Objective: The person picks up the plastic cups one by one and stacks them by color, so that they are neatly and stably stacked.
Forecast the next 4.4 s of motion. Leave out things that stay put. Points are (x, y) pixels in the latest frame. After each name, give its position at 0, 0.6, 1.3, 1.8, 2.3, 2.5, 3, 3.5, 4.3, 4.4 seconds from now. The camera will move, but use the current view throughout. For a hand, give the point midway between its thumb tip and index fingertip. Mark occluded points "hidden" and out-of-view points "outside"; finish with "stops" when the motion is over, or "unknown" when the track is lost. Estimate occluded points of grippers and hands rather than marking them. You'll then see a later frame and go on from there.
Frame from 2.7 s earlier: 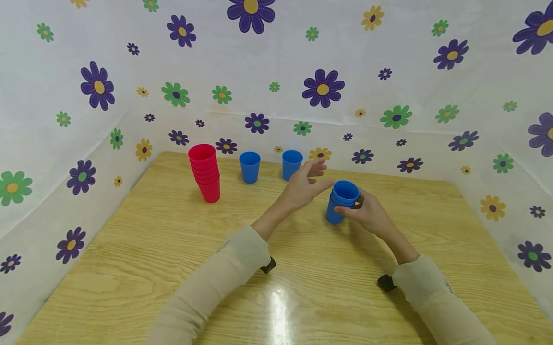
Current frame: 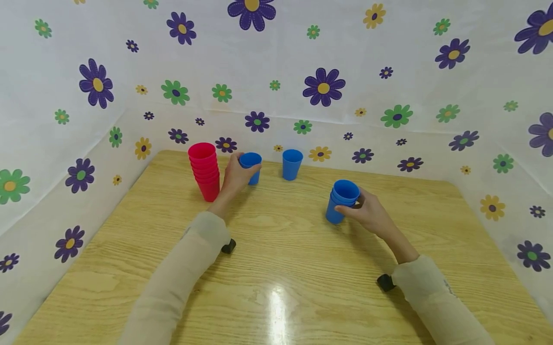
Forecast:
blue plastic cup: (251, 168) (262, 171) (282, 178) (304, 179) (319, 171) (324, 167) (340, 167) (348, 174) (346, 190) (346, 190)
left hand: (253, 159) (264, 162) (286, 167) (305, 166) (320, 158) (325, 156) (342, 156) (349, 164) (347, 171) (346, 170)

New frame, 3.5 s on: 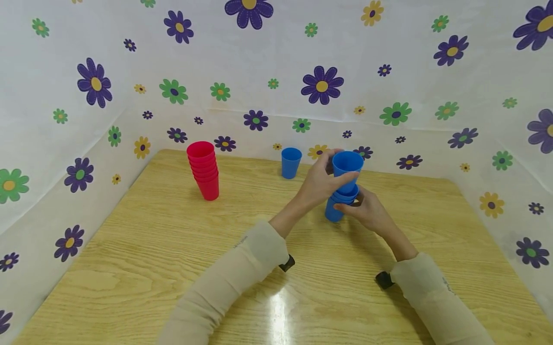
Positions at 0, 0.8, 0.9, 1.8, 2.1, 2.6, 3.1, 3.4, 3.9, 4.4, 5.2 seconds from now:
blue plastic cup: (347, 172) (346, 188) stops
left hand: (348, 162) (346, 169) (344, 168) (308, 155) (291, 148) (282, 149) (287, 154) (290, 156) stops

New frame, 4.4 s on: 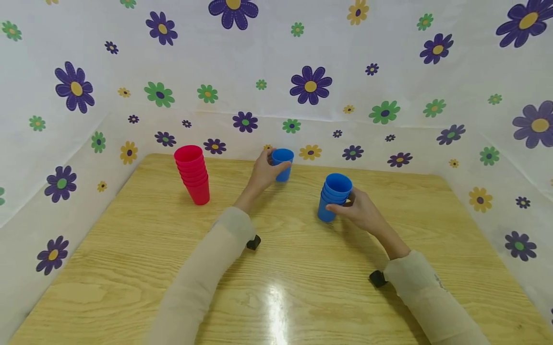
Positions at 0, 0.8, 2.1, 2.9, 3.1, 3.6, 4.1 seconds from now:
blue plastic cup: (283, 165) (283, 171) (312, 167) (339, 163) (342, 165) (342, 169) (343, 176)
left hand: (284, 156) (284, 160) (314, 156) (340, 152) (342, 153) (343, 158) (344, 166)

